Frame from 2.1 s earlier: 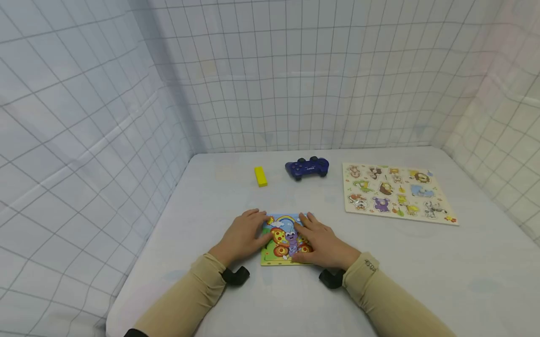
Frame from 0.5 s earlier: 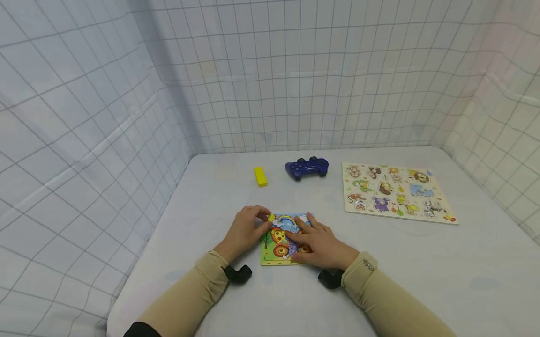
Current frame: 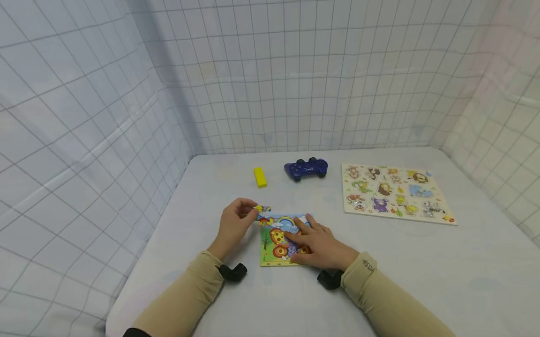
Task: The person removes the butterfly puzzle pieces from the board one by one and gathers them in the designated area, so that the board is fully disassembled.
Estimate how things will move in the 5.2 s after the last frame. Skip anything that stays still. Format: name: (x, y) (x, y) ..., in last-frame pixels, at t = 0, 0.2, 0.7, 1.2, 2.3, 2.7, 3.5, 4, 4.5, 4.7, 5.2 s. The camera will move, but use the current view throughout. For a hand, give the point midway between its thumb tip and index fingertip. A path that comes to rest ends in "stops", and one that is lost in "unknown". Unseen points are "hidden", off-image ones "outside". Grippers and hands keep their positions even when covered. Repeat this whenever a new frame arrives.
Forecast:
sun puzzle piece: (262, 213) (239, 212) (207, 222) stops
rainbow puzzle piece: (285, 222) (285, 222) (285, 222) (285, 222) (286, 223) (288, 222) (288, 221) (288, 222) (276, 211) (271, 211) (230, 216)
left hand: (248, 207) (226, 206) (197, 217) (202, 219) (271, 222) (271, 224) (271, 221) (271, 220) (258, 208) (252, 209) (214, 214)

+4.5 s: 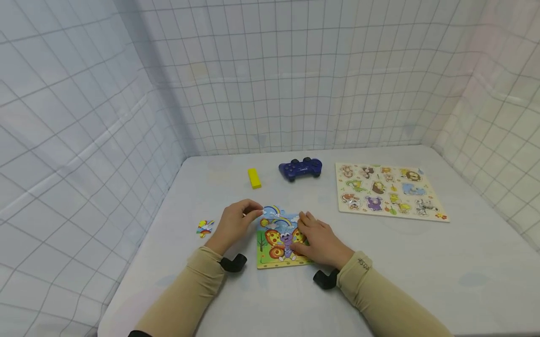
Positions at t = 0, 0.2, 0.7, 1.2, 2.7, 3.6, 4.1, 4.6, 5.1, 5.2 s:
rainbow puzzle piece: (272, 213) (266, 213) (224, 218) (224, 226) stops
left hand: (253, 210) (247, 211) (208, 217) (207, 226) (262, 229) (290, 227) (292, 227) (288, 220) stops

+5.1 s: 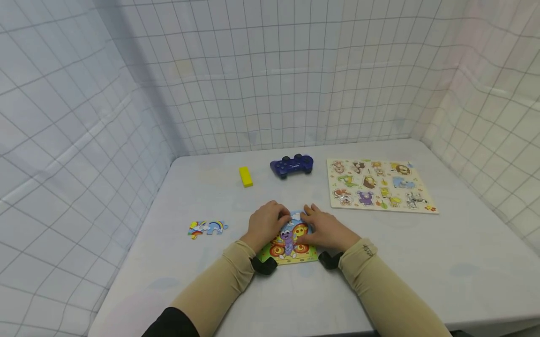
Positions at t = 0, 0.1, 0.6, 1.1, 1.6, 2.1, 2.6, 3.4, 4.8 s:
cloud puzzle piece: (297, 218) (297, 218) (297, 218) (295, 217) (275, 214) (241, 219) (240, 225) hidden (237, 221)
left hand: (282, 218) (281, 217) (280, 216) (279, 211) (257, 209) (224, 214) (224, 220) (254, 237) (255, 238)

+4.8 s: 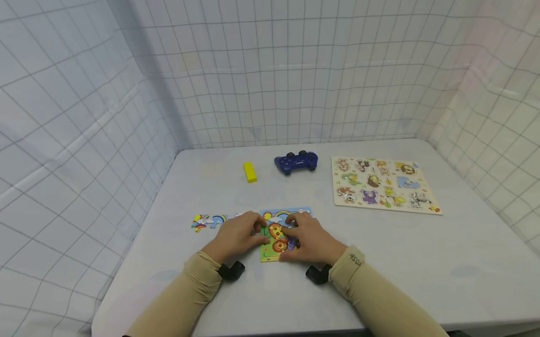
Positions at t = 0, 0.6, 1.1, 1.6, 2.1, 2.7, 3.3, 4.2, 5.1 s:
tree and wing puzzle piece: (273, 231) (272, 232) (272, 231) (273, 229) (272, 229) (233, 223) (198, 243) stops
left hand: (258, 234) (258, 233) (260, 232) (261, 230) (257, 228) (218, 225) (184, 245) (193, 232) (272, 229)
right hand: (270, 243) (270, 243) (271, 243) (271, 243) (271, 243) (271, 243) (271, 245) (270, 244) (286, 244)

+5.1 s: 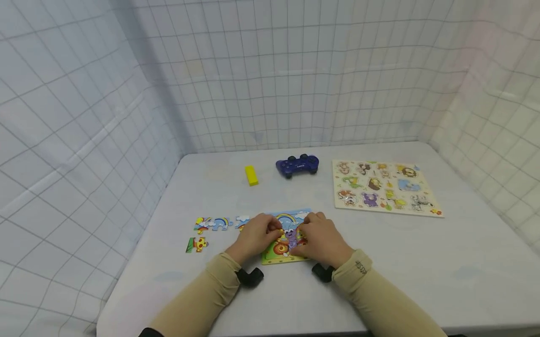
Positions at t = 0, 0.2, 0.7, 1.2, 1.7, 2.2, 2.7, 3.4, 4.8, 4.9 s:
purple butterfly face puzzle piece: (290, 234) (290, 234) (290, 233) (289, 231) (284, 228) (271, 221) (224, 222) (217, 241) stops
left hand: (273, 230) (273, 230) (274, 227) (276, 226) (269, 218) (257, 214) (211, 216) (206, 235) (241, 224) (258, 229)

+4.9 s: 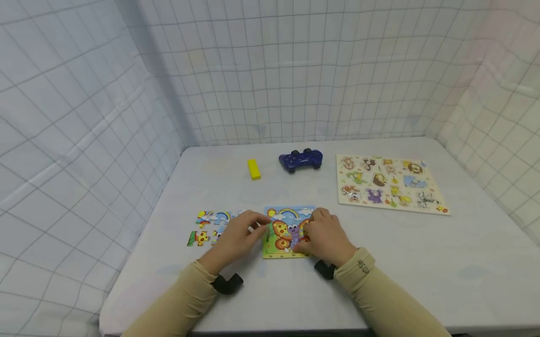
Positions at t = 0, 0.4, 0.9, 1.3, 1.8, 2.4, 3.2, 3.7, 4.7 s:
yellow wing puzzle piece: hidden hidden (307, 227) (307, 228) (307, 227) (307, 226) (249, 220) (246, 233) (243, 232)
left hand: (260, 225) (288, 229) (289, 229) (289, 229) (290, 226) (290, 225) (233, 219) (229, 233) (228, 234)
right hand: (293, 248) (293, 246) (302, 223) stops

